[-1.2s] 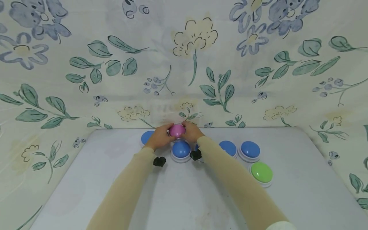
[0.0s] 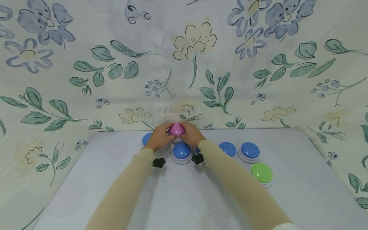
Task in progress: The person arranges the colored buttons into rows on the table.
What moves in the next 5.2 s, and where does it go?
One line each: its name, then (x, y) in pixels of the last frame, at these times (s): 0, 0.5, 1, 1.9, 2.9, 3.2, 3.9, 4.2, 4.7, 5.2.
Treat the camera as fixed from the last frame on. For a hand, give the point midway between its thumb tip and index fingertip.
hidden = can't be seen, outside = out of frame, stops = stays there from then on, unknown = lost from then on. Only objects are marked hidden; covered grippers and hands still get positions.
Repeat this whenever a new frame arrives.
pink button: (177, 130) (178, 128) (182, 129) (185, 139) (195, 157) (198, 164) (203, 173) stops
left hand: (167, 129) (169, 126) (172, 128) (175, 138) (184, 155) (187, 161) (192, 170) (193, 171) (194, 172) (196, 170)
right hand: (170, 128) (171, 126) (174, 128) (179, 138) (188, 156) (192, 162) (197, 170) (197, 172) stops

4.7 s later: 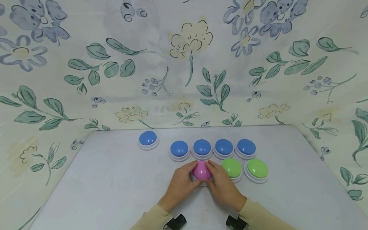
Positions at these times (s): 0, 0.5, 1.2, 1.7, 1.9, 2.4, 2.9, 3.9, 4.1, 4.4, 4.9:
left hand: (191, 169) (193, 167) (191, 165) (183, 157) (178, 154) (160, 144) (145, 140) (136, 136) stops
right hand: (196, 170) (197, 168) (197, 166) (190, 160) (185, 157) (170, 147) (157, 139) (143, 133) (142, 135) stops

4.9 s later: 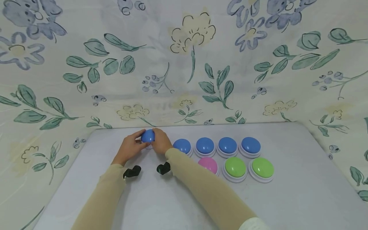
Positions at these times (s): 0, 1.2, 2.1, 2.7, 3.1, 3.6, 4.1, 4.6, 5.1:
blue button: (148, 137) (146, 144) (151, 154) (157, 160) (162, 164) (170, 169) (176, 171) stops
left hand: (139, 135) (136, 141) (141, 152) (145, 158) (151, 162) (158, 166) (164, 168) (167, 169) (167, 167)
right hand: (144, 134) (141, 140) (147, 151) (151, 157) (157, 161) (164, 165) (169, 168) (173, 169) (173, 168)

